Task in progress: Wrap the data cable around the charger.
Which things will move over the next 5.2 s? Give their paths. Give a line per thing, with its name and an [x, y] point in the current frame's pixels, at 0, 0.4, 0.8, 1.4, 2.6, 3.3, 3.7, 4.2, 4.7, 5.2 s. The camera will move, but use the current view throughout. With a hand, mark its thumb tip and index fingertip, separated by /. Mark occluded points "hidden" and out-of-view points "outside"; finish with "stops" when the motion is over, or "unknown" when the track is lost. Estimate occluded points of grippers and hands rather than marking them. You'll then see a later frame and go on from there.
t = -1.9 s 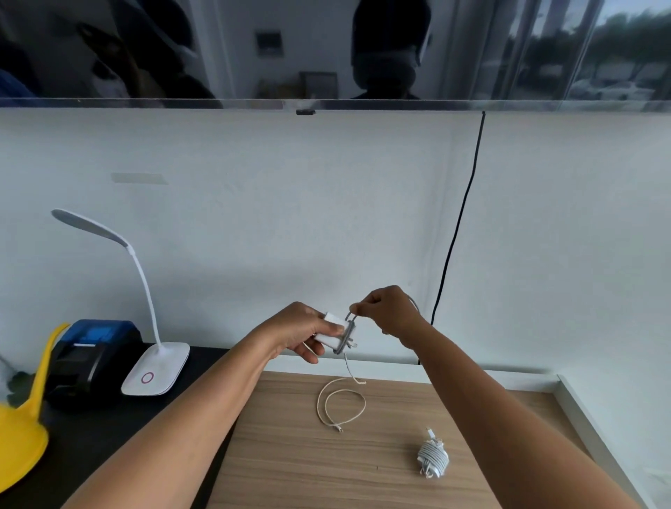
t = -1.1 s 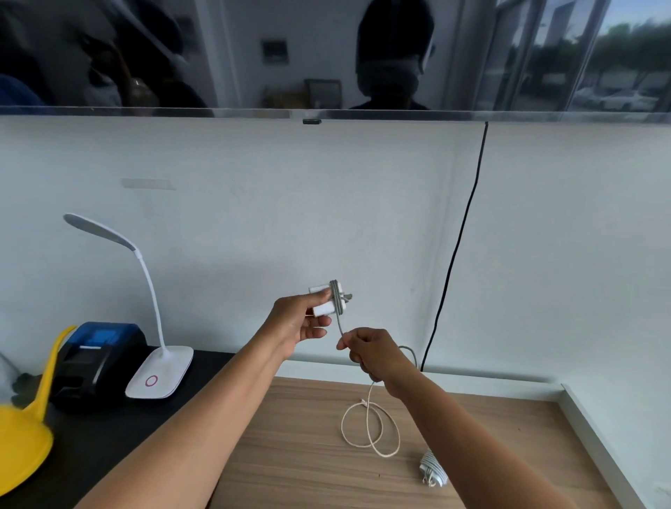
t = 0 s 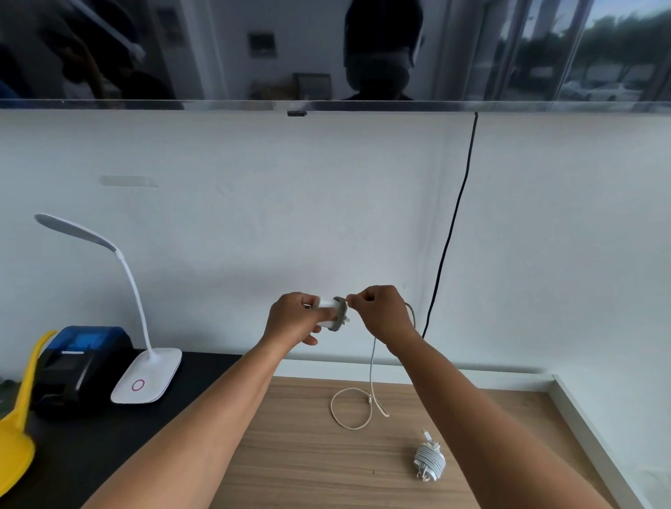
white charger with cable: [333, 313] [328, 296] [335, 299] [325, 312] [321, 275] [335, 314] [322, 288] [330, 285] [343, 321] [324, 294]
left hand: [337, 310]/[325, 307] [329, 293]/[325, 299] [329, 290]/[330, 301] [328, 306]/[318, 301] [316, 272]/[314, 278] [334, 306]/[325, 304] [319, 283]/[315, 289] [322, 274]/[324, 287] [337, 312]/[334, 314] [320, 287]/[315, 295]
right hand: [351, 297]/[361, 315] [342, 321]/[339, 332] [344, 317]/[340, 325] [343, 289]/[351, 301] [336, 308]/[327, 317] [344, 282]/[352, 292] [342, 293]/[341, 305] [334, 308]/[335, 320] [352, 285]/[348, 293] [344, 293]/[345, 303]

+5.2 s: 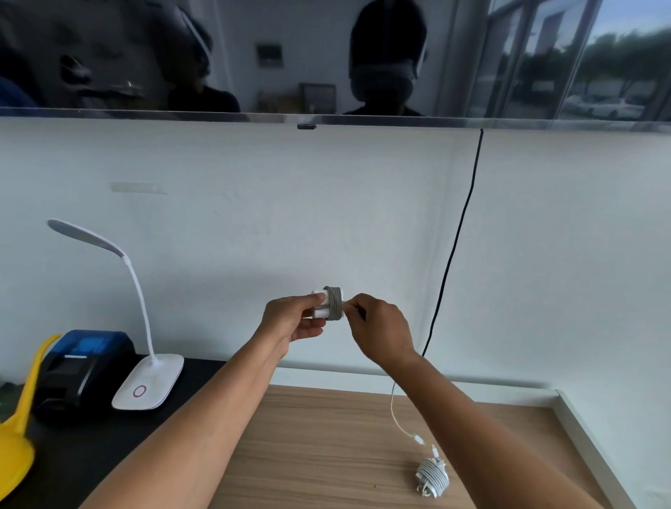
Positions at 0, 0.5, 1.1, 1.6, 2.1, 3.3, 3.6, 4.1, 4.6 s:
white charger with cable: [329, 303] [333, 295] [356, 337] [337, 306] [353, 301] [339, 297] [350, 301] [350, 331] [339, 324]
left hand: [325, 297]/[320, 305] [326, 290]/[324, 299] [351, 328]/[345, 330] [333, 300]/[325, 307] [345, 292]/[341, 303] [331, 293]/[329, 301] [339, 292]/[339, 304] [348, 319]/[346, 318] [347, 307]/[344, 313]
right hand: [349, 304]/[350, 314] [344, 336]/[337, 343] [364, 301]/[365, 309] [354, 310]/[356, 321] [350, 333]/[349, 344] [346, 330]/[345, 341] [355, 330]/[358, 342] [362, 310]/[365, 321] [356, 317]/[354, 326]

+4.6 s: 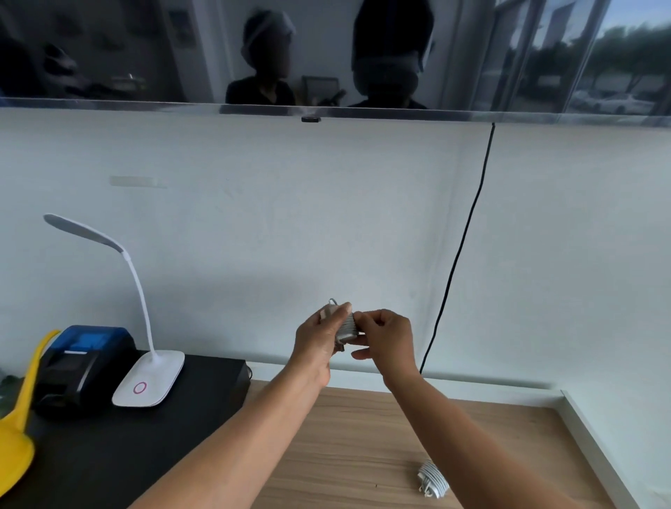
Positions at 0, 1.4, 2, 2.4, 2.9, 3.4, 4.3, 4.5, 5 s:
white charger with cable: [342, 323] [327, 318] [334, 320] [334, 323] [335, 331] [336, 342] [353, 367] [359, 393] [375, 449]
left hand: [350, 306]/[348, 312] [327, 313]/[337, 311] [335, 313]/[333, 309] [336, 316]/[330, 311] [344, 325]/[329, 316] [348, 341]/[335, 321] [366, 357]/[355, 350] [373, 382]/[365, 379] [389, 438]/[374, 433]
right hand: [360, 316]/[358, 325] [361, 307]/[355, 302] [358, 297]/[349, 289] [357, 305]/[357, 308] [358, 314]/[353, 306] [351, 314]/[354, 325] [385, 337]/[379, 342] [382, 372]/[382, 371] [398, 449]/[400, 446]

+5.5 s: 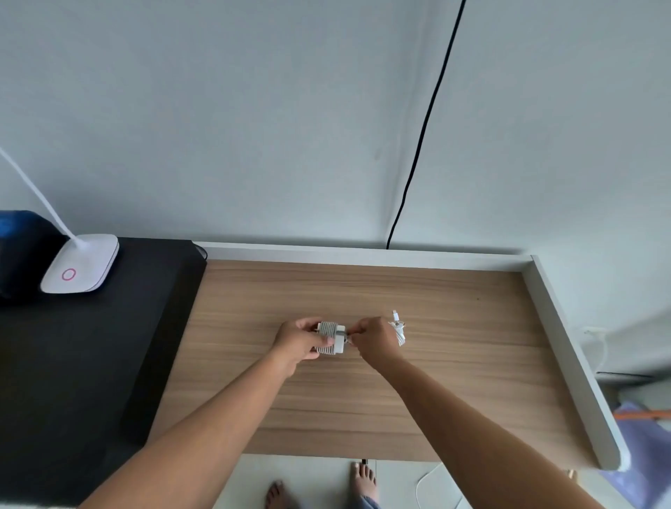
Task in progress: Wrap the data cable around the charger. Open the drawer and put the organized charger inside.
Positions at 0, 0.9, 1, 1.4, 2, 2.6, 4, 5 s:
white drawer with wooden front: hidden hidden hidden [260, 440] [260, 440] [269, 442] outside [257, 507]
left hand: [333, 344]/[325, 323] [324, 350]/[316, 331] [320, 353]/[313, 334] [288, 394]/[288, 379] [232, 471]/[248, 461] [249, 441]/[283, 437] outside [328, 353]/[346, 325]
right hand: [355, 340]/[343, 338] [358, 344]/[345, 323] [357, 348]/[347, 326] [343, 381]/[341, 355] [307, 438]/[300, 408] [300, 428]/[290, 399] [294, 475]/[291, 436] [378, 348]/[393, 316]

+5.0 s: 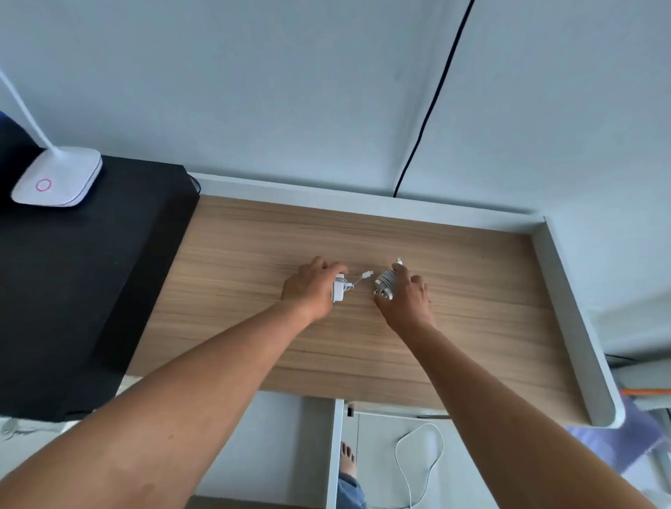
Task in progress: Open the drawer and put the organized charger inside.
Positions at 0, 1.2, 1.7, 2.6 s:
white charger with cable: [335, 287] [240, 438] [234, 448] [232, 410]
white charger with coiled cable: [387, 282] [267, 444] [263, 459] [261, 413]
white drawer with wooden front: [267, 449] [267, 449] [267, 449] [221, 417]
left hand: [325, 295]/[346, 269] [239, 448]/[240, 417] [238, 464]/[231, 413] [209, 447]/[230, 381]
right hand: [378, 295]/[396, 264] [270, 464]/[266, 426] [255, 476]/[274, 428] [282, 455]/[294, 384]

